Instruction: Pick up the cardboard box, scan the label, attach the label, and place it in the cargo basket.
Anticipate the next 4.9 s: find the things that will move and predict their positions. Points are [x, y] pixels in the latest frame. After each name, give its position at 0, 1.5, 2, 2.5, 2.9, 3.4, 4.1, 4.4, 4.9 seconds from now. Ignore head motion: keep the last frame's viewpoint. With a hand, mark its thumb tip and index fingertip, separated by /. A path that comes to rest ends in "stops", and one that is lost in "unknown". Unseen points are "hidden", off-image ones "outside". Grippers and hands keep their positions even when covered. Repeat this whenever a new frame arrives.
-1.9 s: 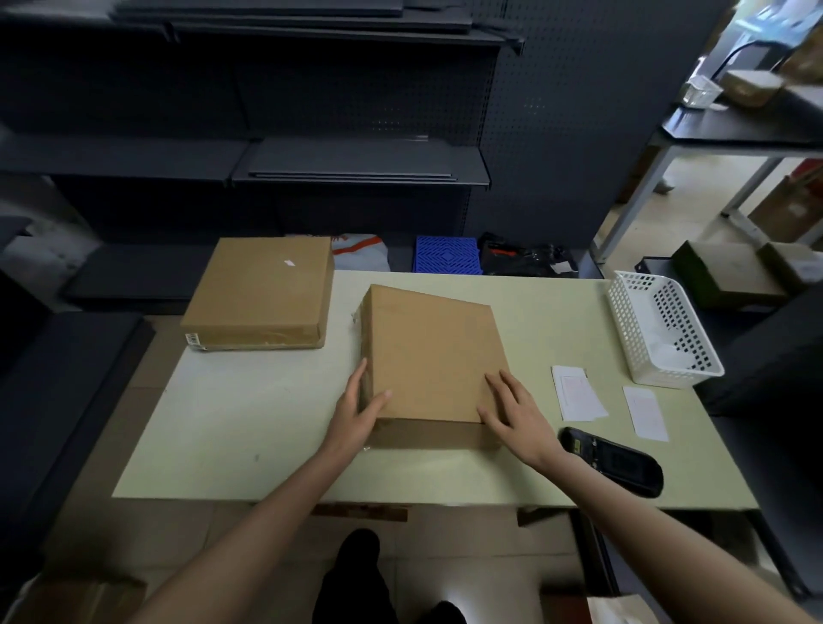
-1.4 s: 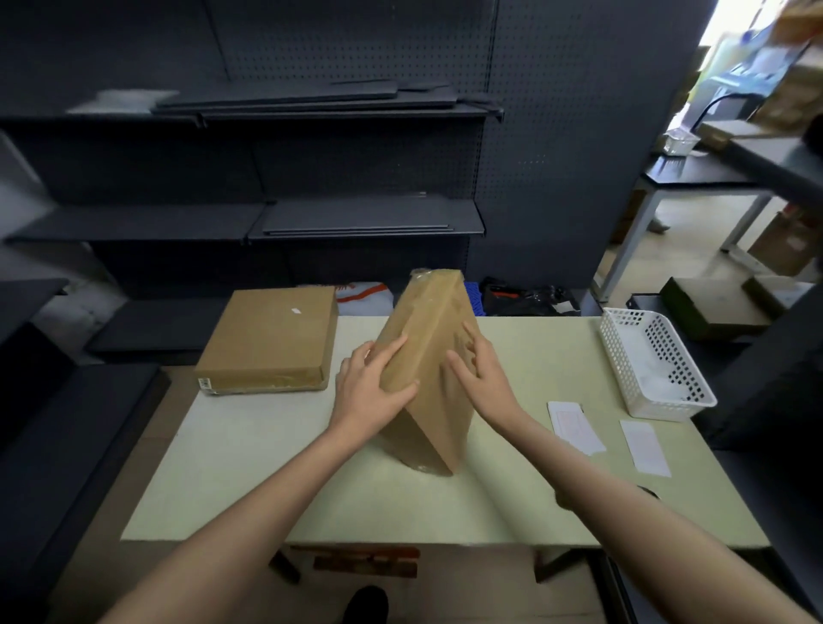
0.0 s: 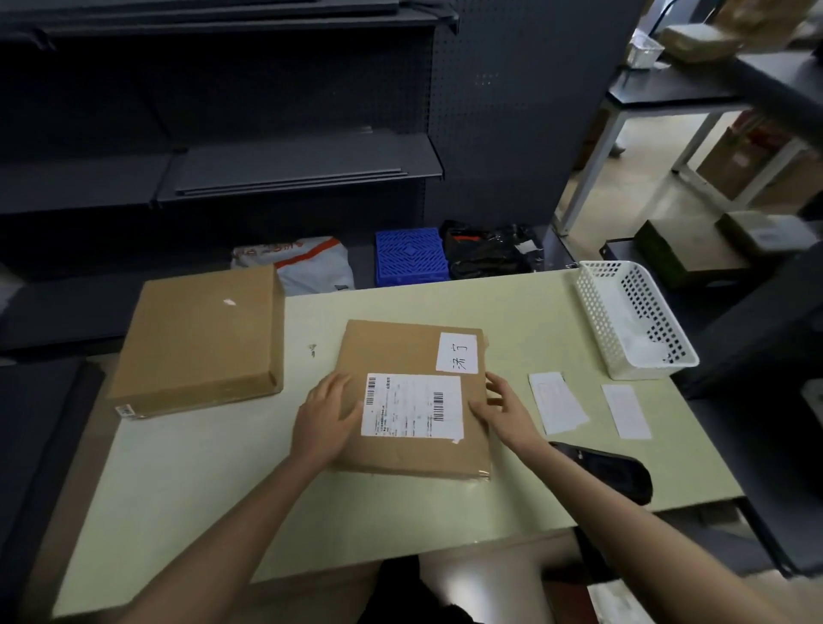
cardboard box with handwritten note: [411, 399] [471, 416] [459, 440] [450, 442] [437, 427] [439, 395] [437, 396] [435, 398] [420, 396]
black handheld scanner: [607, 472] [603, 476] [608, 454] [612, 443] [598, 455] [578, 447] [578, 454] stops
white sticker label with red print: [557, 401] [557, 401] [557, 401] [557, 401] [557, 401] [557, 401] [548, 389] [552, 390] [562, 382]
left hand: [360, 400]/[347, 373] [419, 421]/[382, 387] [413, 435]/[375, 392] [409, 431]/[372, 373] [379, 418]/[347, 380] [385, 392]/[361, 370] [386, 393]/[361, 368] [384, 395]/[358, 371] [368, 393]/[344, 375]
right hand: [471, 402]/[483, 373] [585, 502]/[578, 442] [592, 477]/[581, 422] [591, 452]/[569, 399] [574, 476]/[567, 421] [558, 459]/[562, 427] [540, 408]/[567, 395] [562, 390]/[573, 408] [567, 382]/[579, 395]

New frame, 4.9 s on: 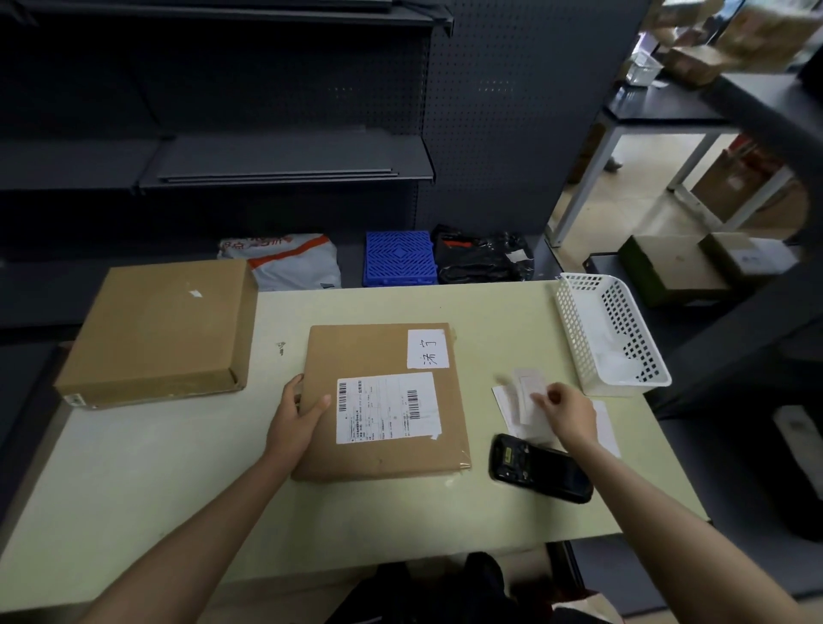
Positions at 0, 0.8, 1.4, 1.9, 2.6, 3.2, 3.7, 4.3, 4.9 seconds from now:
white sticker label with red print: [531, 395] [408, 376] [398, 385] [429, 386] [440, 394] [441, 396] [436, 401] [414, 375] [431, 363]
left hand: [329, 396]/[307, 375] [393, 343]/[394, 351] [389, 347]/[388, 359] [392, 352]/[397, 353] [402, 364]/[404, 366] [399, 367]/[403, 371] [395, 373]/[400, 374] [401, 365]/[406, 368] [404, 364]/[400, 368]
right hand: [536, 396]/[546, 410] [409, 374]/[437, 390] [426, 344]/[422, 345] [423, 349]/[435, 368] [432, 360]/[451, 378] [433, 362]/[463, 373] [430, 365]/[456, 375] [403, 371]/[405, 365] [452, 368]/[448, 371]

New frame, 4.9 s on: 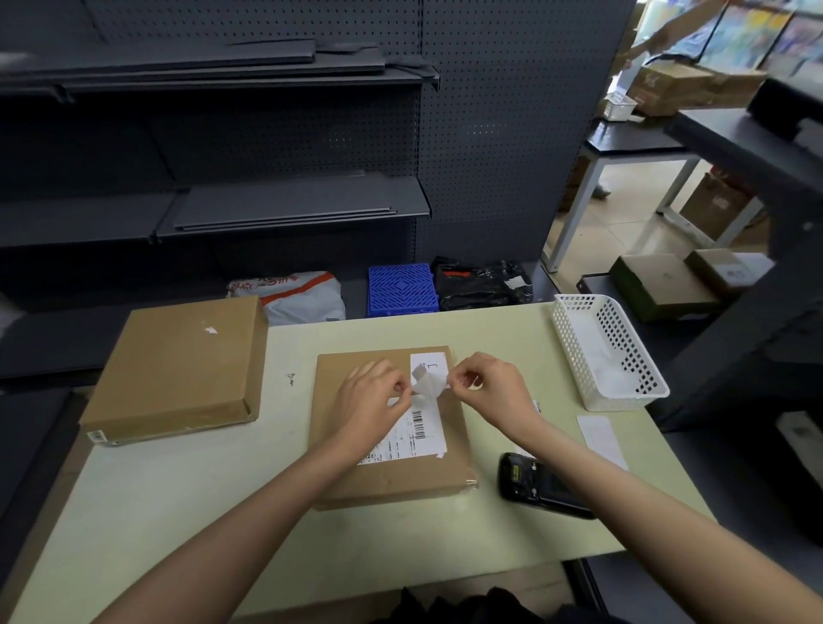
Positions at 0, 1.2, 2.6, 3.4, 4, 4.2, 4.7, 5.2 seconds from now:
white sticker label with red print: [433, 382] [624, 410] [409, 363] [376, 370] [379, 371] [376, 371] stops
label backing paper: [419, 383] [615, 351] hidden hidden hidden hidden hidden hidden
left hand: [408, 384]/[405, 389] [603, 344]/[604, 343] [384, 350]/[385, 355] [346, 351]/[340, 361] [350, 369]/[353, 350] [350, 366]/[350, 353] [330, 382]/[309, 364] [321, 415]/[310, 394]
right hand: [454, 386]/[450, 389] [667, 407]/[667, 413] [436, 356]/[443, 358] [395, 357]/[401, 362] [393, 374]/[397, 353] [397, 374]/[396, 362] [442, 377]/[455, 354] [451, 385]/[451, 370]

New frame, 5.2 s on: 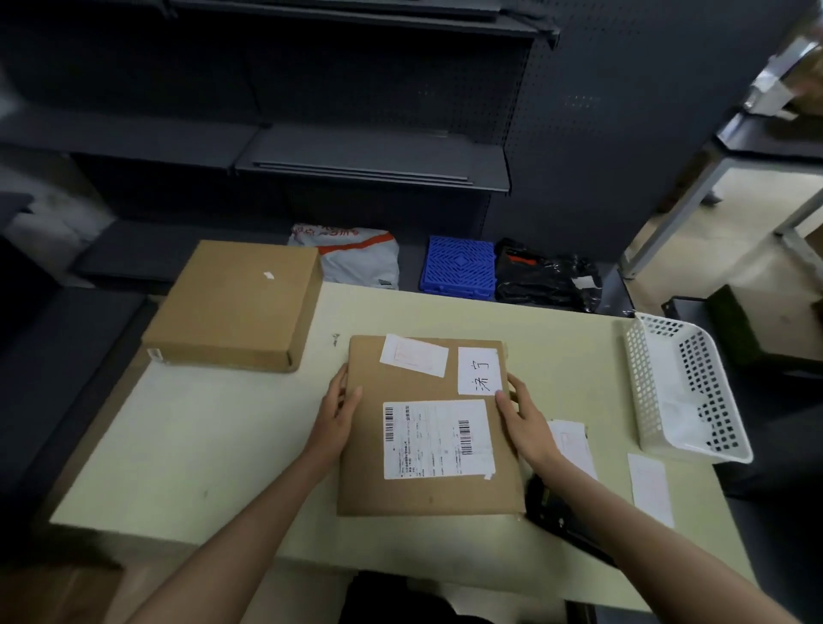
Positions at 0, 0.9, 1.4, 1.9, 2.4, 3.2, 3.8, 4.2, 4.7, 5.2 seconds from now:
cardboard box with handwritten note: [430, 425] outside outside outside outside outside outside outside outside hidden
left hand: [359, 387]/[352, 363] outside unknown
right hand: [498, 389]/[502, 372] [58, 457]/[54, 409] outside outside outside outside outside outside [17, 463]/[15, 452] [222, 451]/[217, 429]

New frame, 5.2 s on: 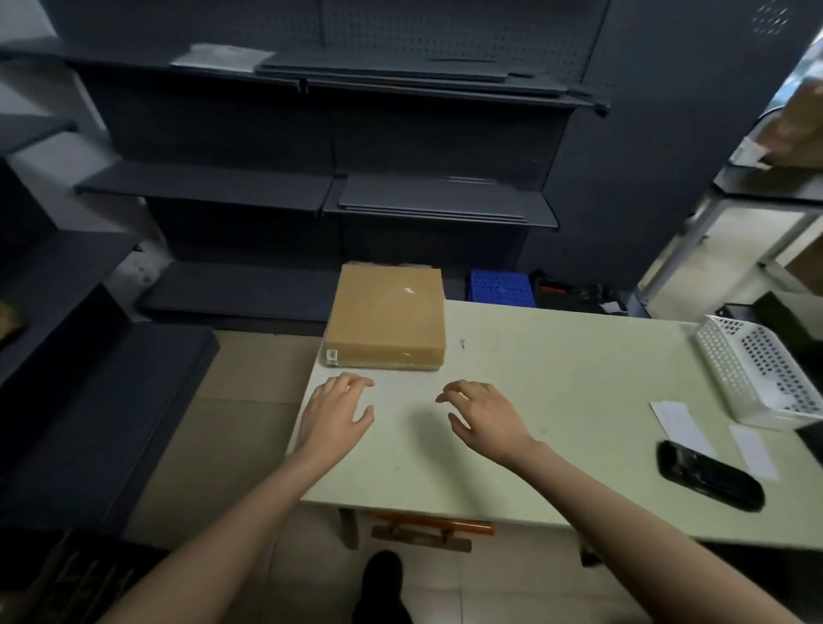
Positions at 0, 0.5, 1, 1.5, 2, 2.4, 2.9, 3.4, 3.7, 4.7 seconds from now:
cardboard box with single shipping label: [387, 315] [388, 304] [408, 312] [503, 366] [542, 401] [539, 399] [551, 393] [563, 358] [558, 351] [564, 379]
left hand: [371, 403]/[371, 382] [364, 335]/[361, 311] [382, 343]/[379, 325] [479, 410]/[464, 398] [497, 430]/[471, 400] [499, 421]/[470, 395] [508, 408]/[488, 375] [557, 366]/[526, 320] [566, 373]/[548, 320] [531, 380]/[510, 352]
right hand: [453, 415]/[440, 400] [428, 345]/[420, 321] [447, 350]/[441, 331] [555, 409]/[539, 399] [598, 434]/[590, 405] [583, 434]/[590, 395] [598, 432]/[601, 397] [580, 359]/[587, 331] [575, 333]/[588, 304] [621, 372]/[618, 367]

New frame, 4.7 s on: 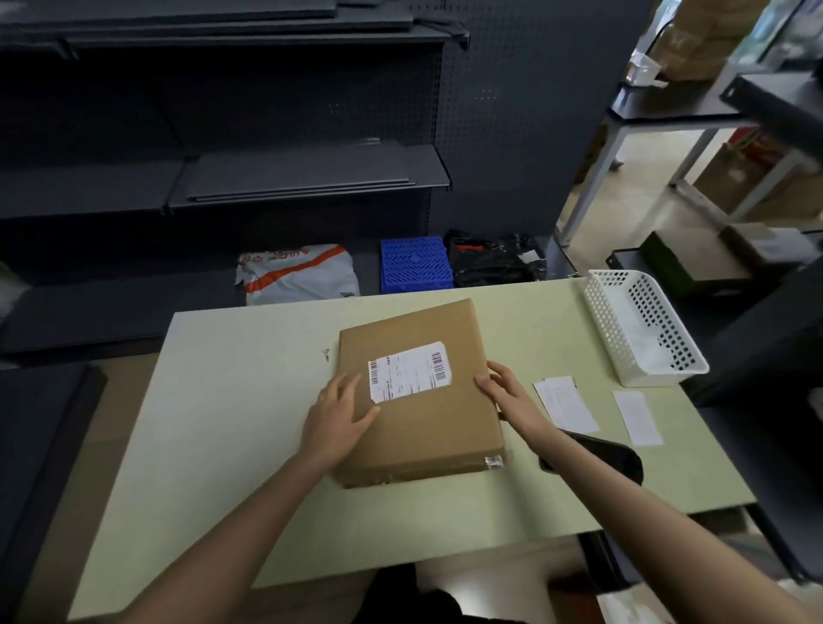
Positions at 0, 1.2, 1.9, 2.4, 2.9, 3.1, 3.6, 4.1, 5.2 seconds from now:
cardboard box with single shipping label: [417, 392] [445, 402] [471, 427] [461, 413] [454, 410] [449, 403] [437, 387] [445, 406] [446, 402]
black handheld scanner: [599, 459] [590, 457] [576, 446] [573, 375] [576, 378] [567, 380] [560, 425] [565, 462] [565, 470]
left hand: [378, 401]/[358, 369] [400, 401]/[372, 360] [426, 428]/[393, 383] [432, 400]/[398, 348] [421, 394]/[389, 347] [414, 388]/[383, 343] [395, 383]/[366, 343] [399, 411]/[368, 372] [486, 387]/[472, 366]
right hand: [476, 375]/[481, 363] [536, 422]/[541, 398] [583, 476]/[581, 427] [589, 402]/[576, 352] [590, 403]/[576, 354] [581, 405]/[568, 355] [565, 449]/[565, 405] [554, 487]/[561, 440] [567, 404]/[560, 371]

